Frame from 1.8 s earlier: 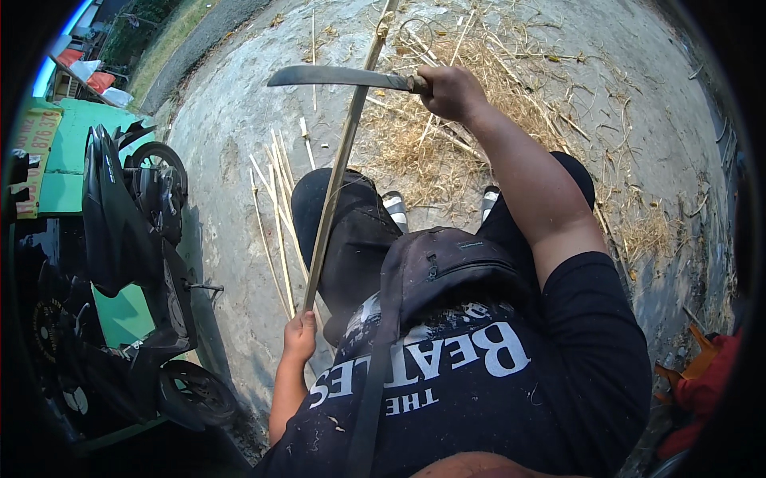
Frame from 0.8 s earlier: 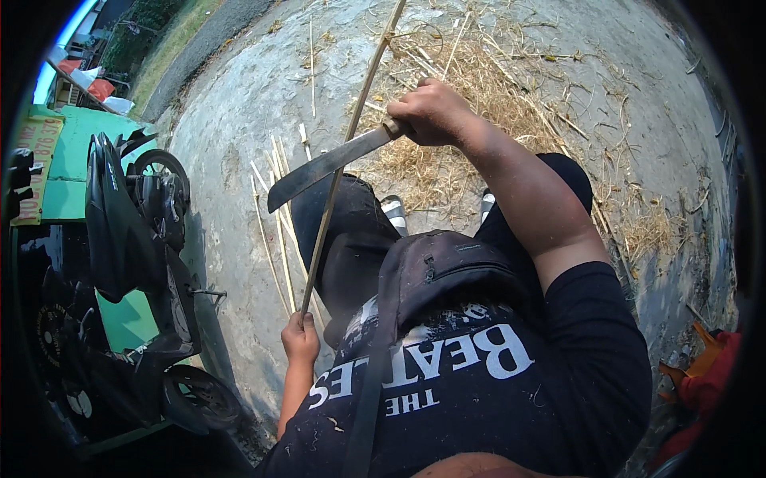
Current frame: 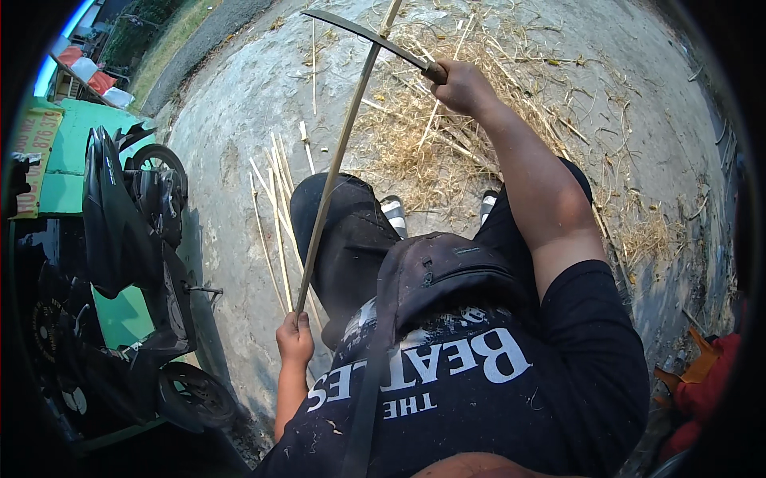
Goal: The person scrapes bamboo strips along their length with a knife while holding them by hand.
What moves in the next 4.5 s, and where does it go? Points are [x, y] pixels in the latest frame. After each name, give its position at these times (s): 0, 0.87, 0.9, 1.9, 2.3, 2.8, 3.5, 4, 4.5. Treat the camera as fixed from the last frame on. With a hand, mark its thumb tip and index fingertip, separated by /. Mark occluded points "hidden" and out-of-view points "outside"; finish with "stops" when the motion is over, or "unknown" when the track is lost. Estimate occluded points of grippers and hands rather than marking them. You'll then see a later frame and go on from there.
curved machete with wooden handle: [381, 41] [375, 67] [375, 68] [378, 79] [365, 99] [387, 68] [387, 64] [404, 74] [350, 177]
long bamboo strip: [335, 167] [350, 185] [349, 186] [341, 188] [336, 191] [341, 192] [351, 179] [367, 181] [359, 188]
left hand: [303, 312]/[301, 324] [302, 321]/[309, 345] [301, 321]/[308, 345] [296, 320]/[303, 341] [294, 324]/[302, 345] [294, 328]/[297, 347] [313, 309]/[301, 303] [305, 304]/[295, 312] [298, 307]/[293, 307]
right hand: [436, 88]/[432, 82] [437, 72]/[443, 80] [437, 75]/[443, 81] [436, 96]/[437, 96] [428, 115]/[427, 111] [449, 94]/[448, 90] [453, 90]/[455, 83] [466, 108]/[470, 100] [423, 152]/[425, 146]

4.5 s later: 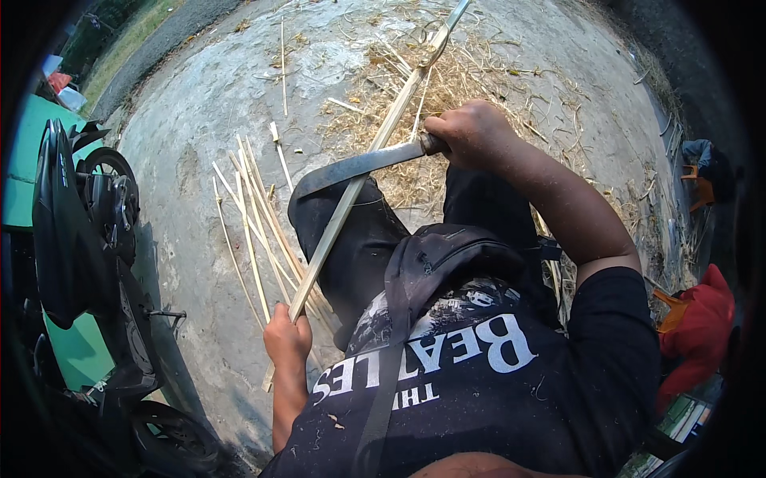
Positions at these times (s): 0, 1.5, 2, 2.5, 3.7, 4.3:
curved machete with wooden handle: [369, 161] [400, 143] [494, 64] [417, 116] [423, 54] [376, 121]
left hand: [297, 314]/[291, 316] [281, 315]/[281, 312] [285, 320]/[286, 314] [312, 323]/[306, 328] [296, 314]/[294, 314] [299, 313]/[294, 323]
right hand: [444, 138]/[448, 132] [472, 123]/[471, 119] [525, 116]/[526, 109] [485, 133]/[486, 126] [470, 95]/[469, 88] [451, 110]/[453, 108]

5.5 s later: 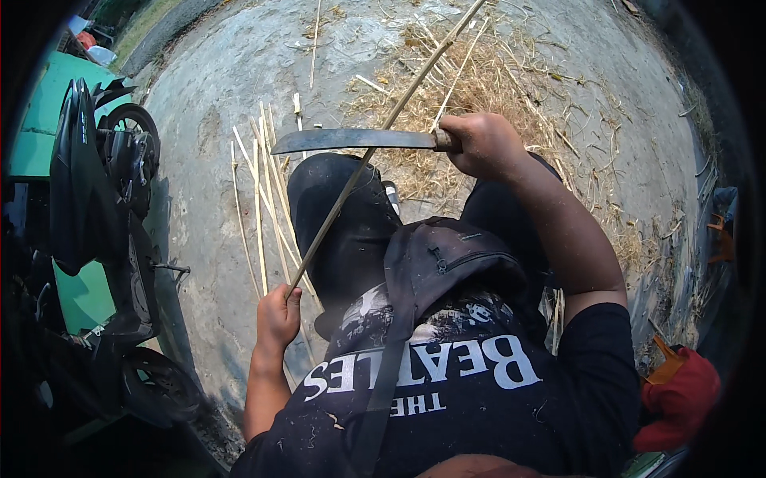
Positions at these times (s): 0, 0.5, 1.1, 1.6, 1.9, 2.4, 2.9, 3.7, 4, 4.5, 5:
curved machete with wooden handle: [365, 139] [361, 113] [360, 139] [380, 110] [367, 124] [388, 86] [393, 81] [431, 51] [380, 141] [402, 99] [475, 41]
long bamboo strip: [361, 166] [361, 163] [372, 166] [380, 158] [376, 159] [372, 156] [371, 148] [392, 134] [399, 134] [402, 138] [405, 137]
left hand: [300, 288]/[291, 303] [313, 283]/[305, 290] [310, 280]/[301, 288] [307, 277]/[297, 281] [305, 279]/[298, 282] [304, 276]/[297, 280] [305, 277]/[298, 282] [306, 274]/[301, 277] stops
right hand: [447, 143]/[451, 138] [436, 134]/[439, 128] [450, 141]/[444, 134] [456, 132]/[453, 126] [451, 136]/[445, 128] [463, 115]/[459, 107] [472, 112]/[467, 107] [494, 84]/[493, 81] [461, 120]/[466, 117] [488, 106]/[489, 102] [534, 92]/[536, 84]

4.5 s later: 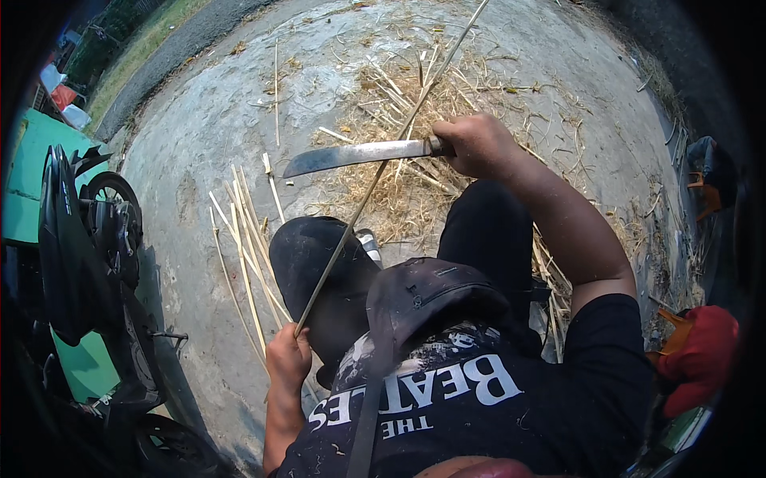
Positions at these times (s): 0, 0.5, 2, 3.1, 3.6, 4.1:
curved machete with wooden handle: [365, 152] [427, 80] [365, 115] [338, 169] [332, 178] [334, 188]
long bamboo strip: [371, 188] [374, 187] [357, 187] [354, 194] [355, 191] [357, 198]
right hand: [448, 144]/[448, 140] [490, 120]/[491, 111] [436, 150]/[427, 143] [424, 171]/[418, 165] [418, 172]/[414, 167] [417, 165]/[413, 160]

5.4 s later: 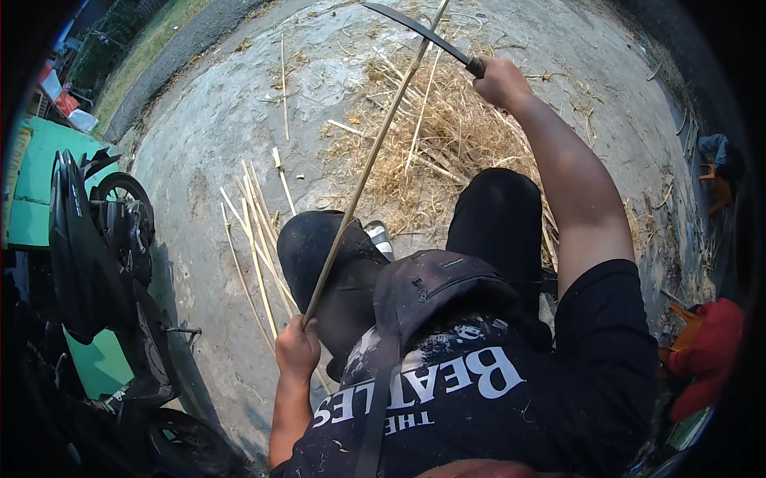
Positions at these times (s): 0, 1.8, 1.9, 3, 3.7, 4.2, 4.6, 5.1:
curved machete with wooden handle: [427, 33] [324, 216] [325, 213] [350, 141] [325, 187] [313, 238] [325, 210] [328, 170]
long bamboo strip: [365, 174] [352, 198] [354, 194] [348, 204] [339, 208] [346, 209] [345, 212] [339, 214]
right hand: [474, 81]/[473, 76] [408, 190]/[407, 182] [403, 197]/[402, 189] [418, 156]/[419, 150] [399, 174]/[401, 169] [384, 209]/[385, 201] [397, 182]/[403, 179] [408, 173]/[409, 167]

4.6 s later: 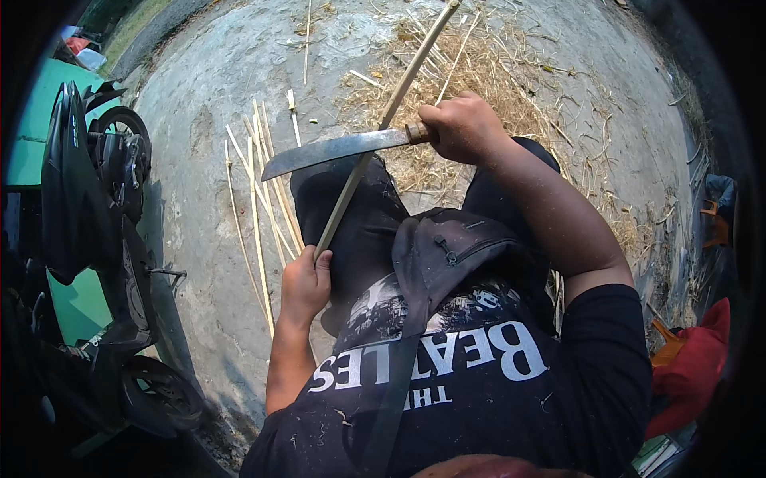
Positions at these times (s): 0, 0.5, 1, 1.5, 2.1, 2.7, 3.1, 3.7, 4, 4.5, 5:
curved machete with wooden handle: [349, 145] [359, 106] [406, 53] [394, 79] [371, 119] [383, 117] [393, 93] [399, 76] [413, 97] [410, 97] [431, 47]
long bamboo strip: [370, 151] [362, 152] [373, 148] [375, 150] [385, 154] [384, 163] [389, 158] [380, 155] [390, 156] [395, 153] [389, 152]
right hand: [430, 129]/[436, 128] [441, 123]/[443, 118] [469, 86]/[469, 82] [467, 108]/[468, 103] [455, 130]/[461, 118] [458, 140]/[464, 131] [467, 119]/[473, 112] [465, 116]/[474, 104] [487, 128]/[498, 116] [487, 121]/[491, 111] [483, 92]/[491, 94]

